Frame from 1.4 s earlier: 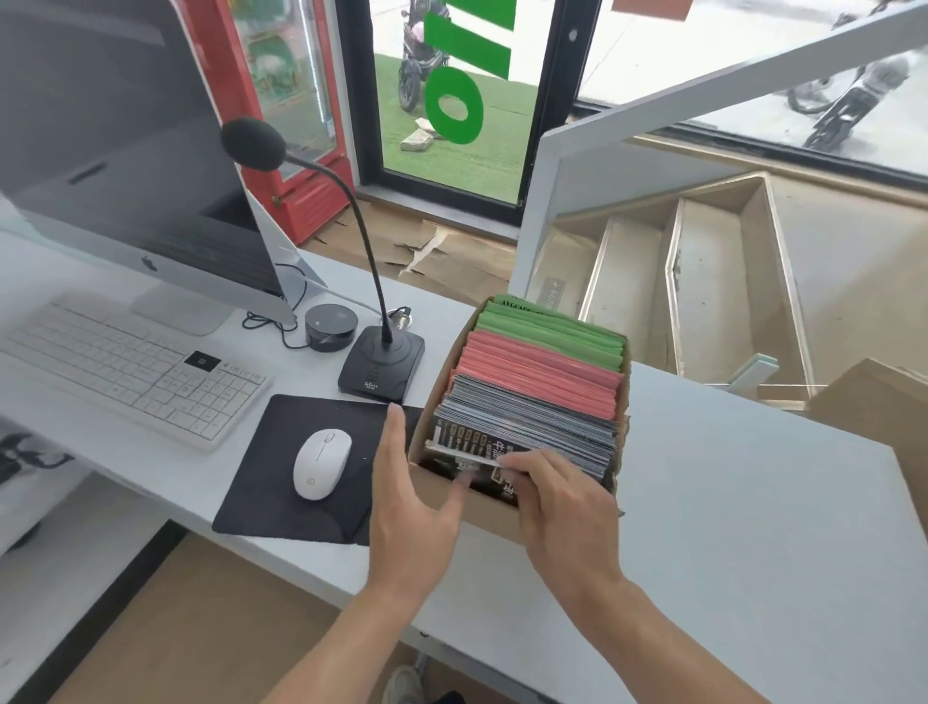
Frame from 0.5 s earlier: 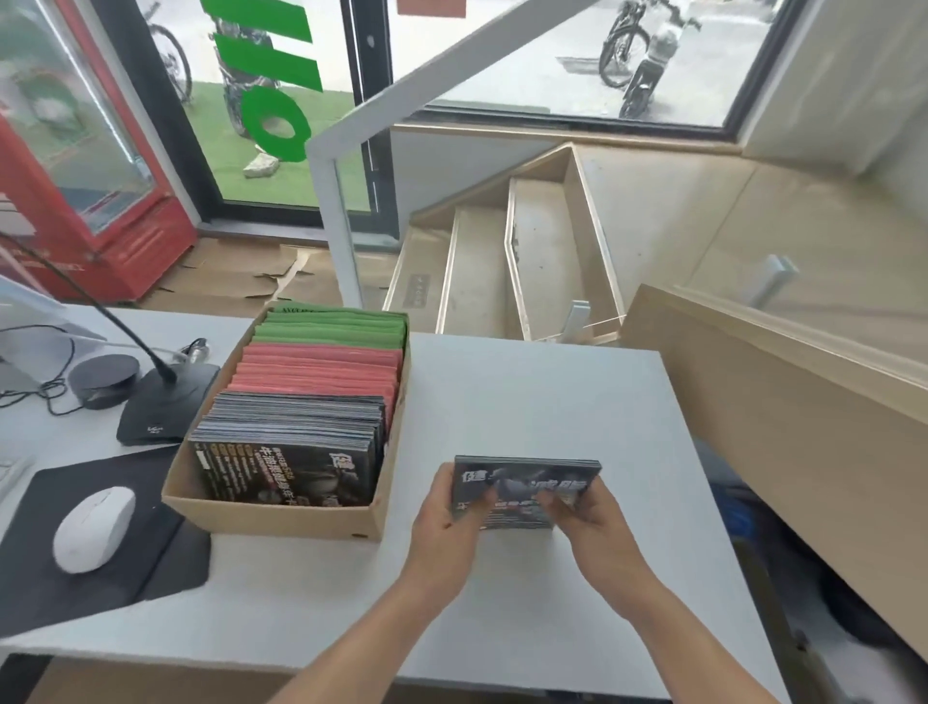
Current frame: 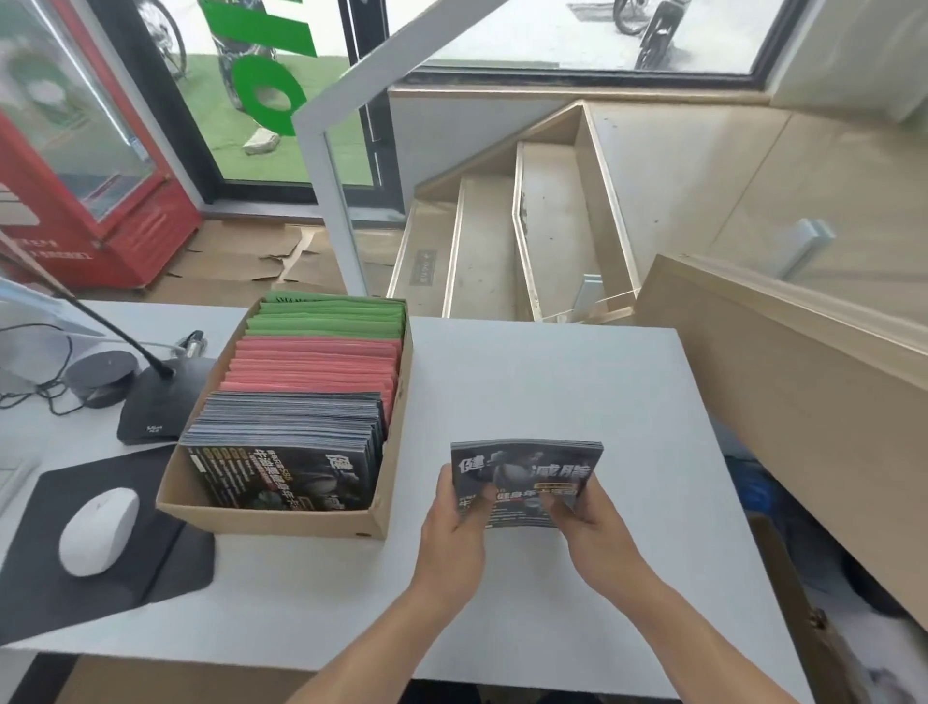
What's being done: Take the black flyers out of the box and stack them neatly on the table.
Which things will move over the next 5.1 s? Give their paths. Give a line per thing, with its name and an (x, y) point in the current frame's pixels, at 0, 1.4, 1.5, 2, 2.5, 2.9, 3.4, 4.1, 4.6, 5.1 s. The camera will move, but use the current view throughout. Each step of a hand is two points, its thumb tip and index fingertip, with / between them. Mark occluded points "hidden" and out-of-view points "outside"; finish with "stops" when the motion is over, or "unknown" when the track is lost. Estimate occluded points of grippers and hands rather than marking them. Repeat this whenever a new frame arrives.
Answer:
bunch of black flyers: (523, 485) (642, 365) (643, 364) stops
bunch of black flyers: (278, 478) (278, 478) (278, 478) (278, 478) (278, 478) (278, 478) (278, 478) (278, 478) (273, 492) (373, 406)
left hand: (489, 488)/(493, 466) (613, 407)/(604, 356) (610, 402)/(604, 356) (620, 400)/(600, 351) (622, 406)/(606, 360) (627, 411)/(605, 363) (546, 364)/(534, 326) (266, 478)/(229, 434) (260, 497)/(225, 454) (306, 410)/(274, 381)
right hand: (548, 494)/(539, 461) (667, 380)/(699, 352) (666, 380)/(698, 354) (637, 330)/(645, 297) (622, 332)/(623, 321) (624, 333)/(621, 317) (555, 322)/(538, 296) (327, 479)/(304, 438) (311, 491)/(293, 478) (431, 422)/(424, 408)

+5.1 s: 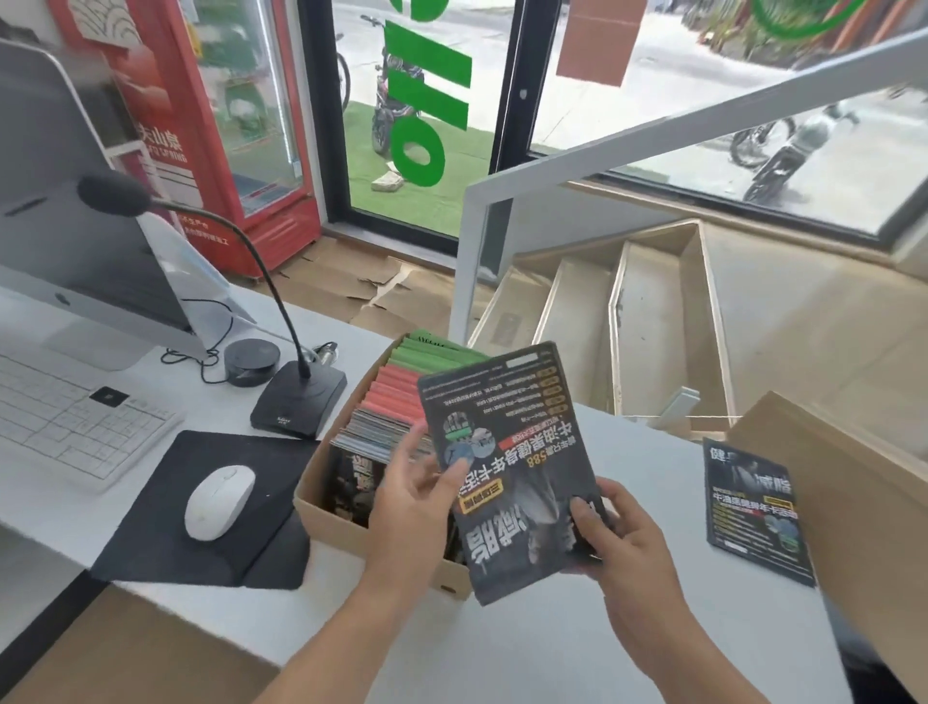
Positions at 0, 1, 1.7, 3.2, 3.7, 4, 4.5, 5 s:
bunch of black flyers: (512, 470) (665, 559) (659, 540) (740, 495) (746, 508) (748, 511) (750, 505) (756, 506)
left hand: (465, 459)/(437, 421) (656, 551)/(654, 551) (645, 525)/(640, 496) (760, 504)/(751, 472) (734, 564)/(727, 468) (723, 531)/(721, 465) (709, 536)/(699, 468) (515, 450)/(526, 429)
right hand: (572, 506)/(566, 489) (730, 534)/(750, 506) (683, 549)/(692, 530) (778, 517)/(797, 500) (753, 465)/(765, 432) (750, 464)/(750, 450) (754, 457)/(745, 426) (559, 466)/(541, 441)

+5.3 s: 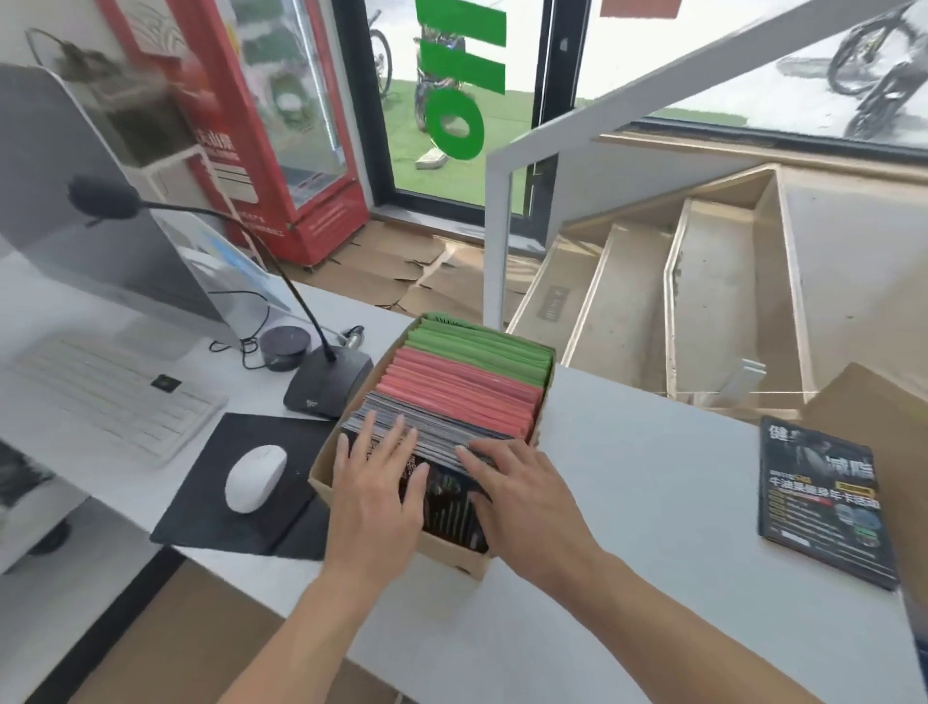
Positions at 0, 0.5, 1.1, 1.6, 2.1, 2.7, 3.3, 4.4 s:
bunch of black flyers: (428, 496) (413, 497) (394, 497) (582, 461) (732, 525) (741, 497) (843, 479) (842, 487)
left hand: (422, 464)/(414, 427) (425, 492)/(401, 440) (400, 486)/(365, 426) (552, 453)/(555, 435) (672, 509)/(690, 493) (678, 463)/(684, 458) (807, 490)/(799, 456) (767, 533)/(789, 455)
right hand: (478, 498)/(463, 456) (477, 519)/(456, 475) (475, 494)/(457, 479) (644, 524)/(643, 511) (766, 554)/(763, 544) (779, 521)/(775, 505) (897, 494)/(889, 465) (837, 449)/(830, 419)

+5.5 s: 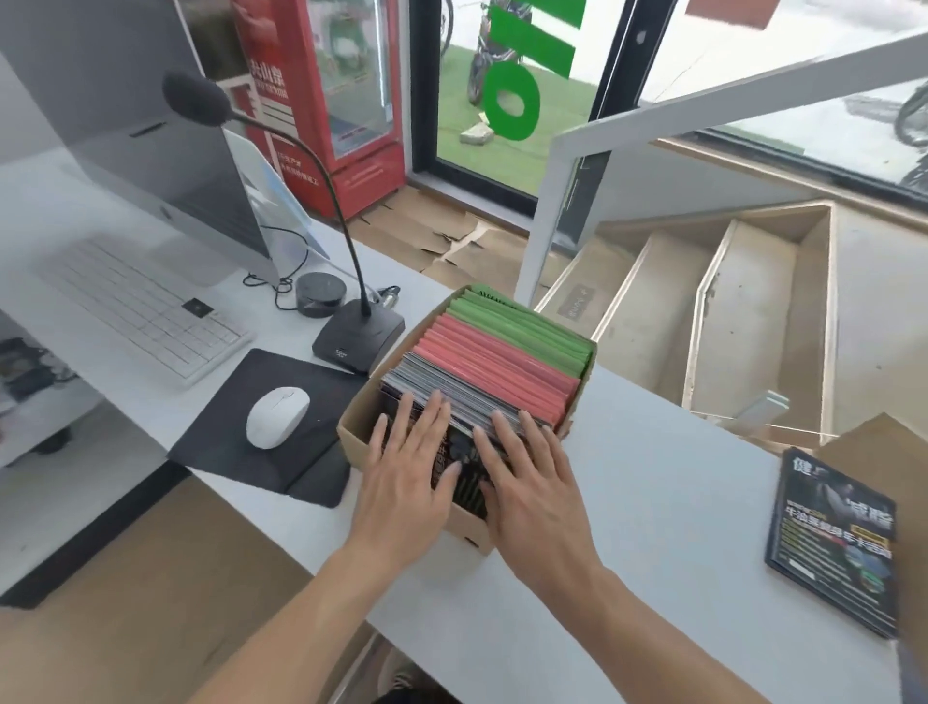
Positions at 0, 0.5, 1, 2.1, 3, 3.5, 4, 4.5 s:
bunch of black flyers: (450, 457) (434, 461) (572, 421) (722, 564) (855, 530) (840, 531) stops
left hand: (455, 457)/(441, 400) (438, 473)/(430, 424) (527, 406)/(499, 361) (707, 537)/(711, 512) (804, 498)/(802, 461) (826, 570)/(826, 499) (784, 563)/(808, 492) (780, 555)/(812, 493)
right hand: (494, 480)/(484, 429) (481, 487)/(460, 441) (628, 472)/(622, 449) (743, 591)/(750, 560) (912, 549)/outside (877, 558)/(917, 537) (825, 489)/(845, 478) (834, 486)/(854, 482)

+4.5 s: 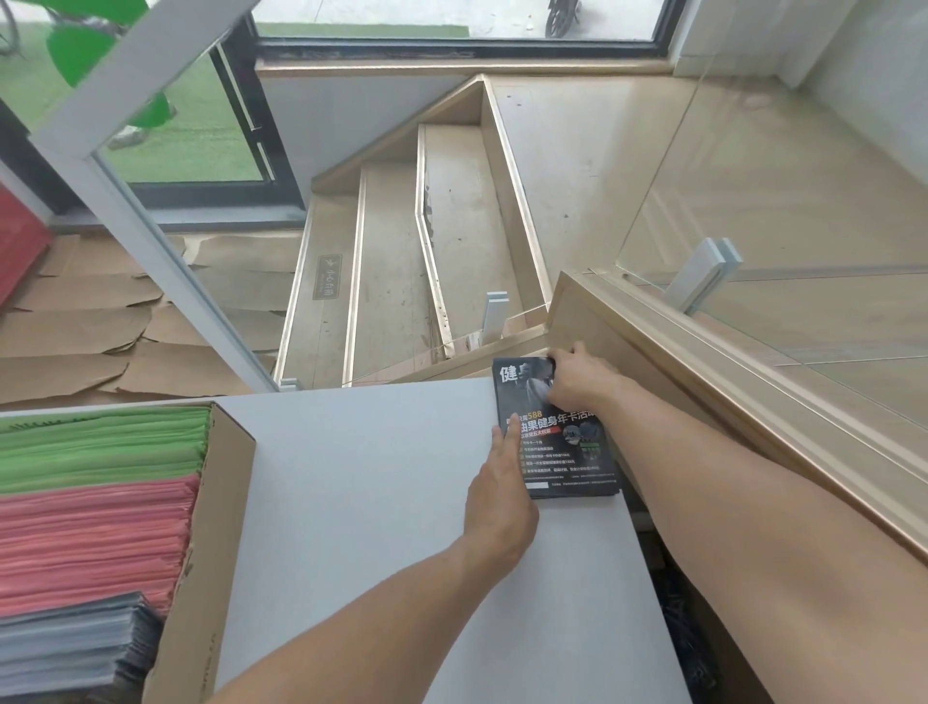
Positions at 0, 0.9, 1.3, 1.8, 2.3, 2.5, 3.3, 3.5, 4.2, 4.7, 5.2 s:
bunch of black flyers: outside outside outside outside outside outside (15, 686) (179, 645) (378, 592) (360, 606) (382, 577)
left hand: (509, 492)/(510, 411) (424, 615)/(391, 540) (399, 632)/(371, 567) outside outside outside outside (41, 681)/outside (302, 622)/(278, 599) (272, 612)/(271, 564) (299, 563)/(306, 514)
right hand: (534, 382)/(553, 361) (501, 473)/(535, 421) (476, 461)/(507, 421) outside outside outside outside/(19, 703) (195, 683)/(180, 658) (411, 599)/(410, 583) (411, 580)/(387, 532) (436, 551)/(410, 508)

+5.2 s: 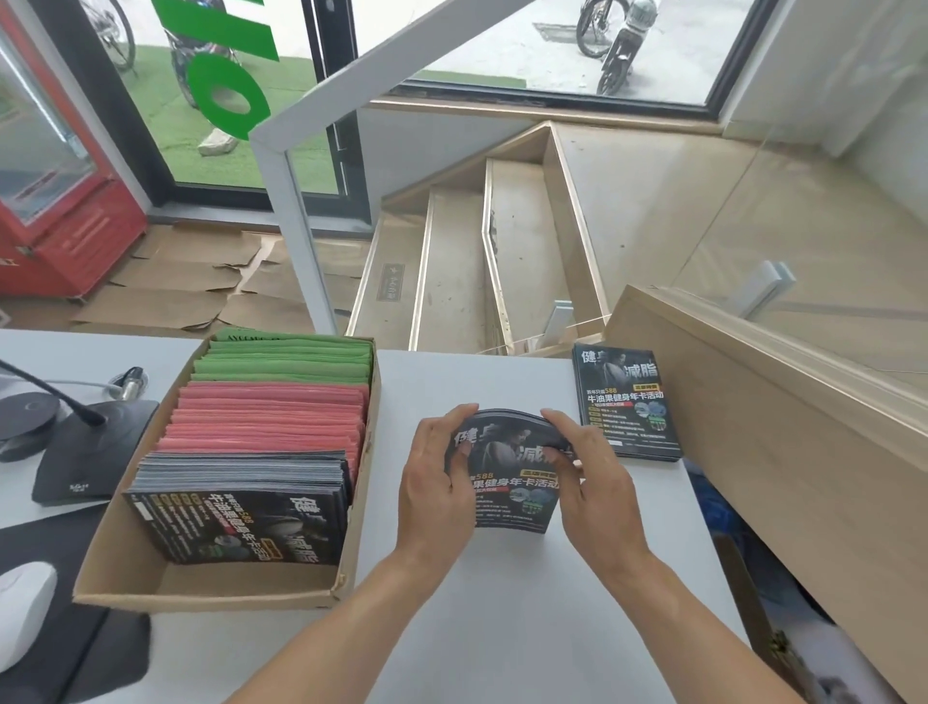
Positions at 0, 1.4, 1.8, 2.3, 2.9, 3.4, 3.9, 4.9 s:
bunch of black flyers: (510, 472) (628, 411) (626, 409) (625, 408) stops
left hand: (459, 445)/(475, 405) (594, 361)/(591, 330) (631, 462)/(613, 367) (613, 447)/(622, 376) (620, 455)/(598, 376) (487, 486)/(473, 422) (231, 552)/(176, 500) (215, 565)/(170, 499)
right hand: (558, 452)/(549, 411) (632, 366)/(623, 339) (622, 363)/(612, 338) (627, 358)/(613, 355) (617, 353)/(619, 324) (564, 405)/(562, 380) (265, 538)/(239, 495) (289, 544)/(259, 508)

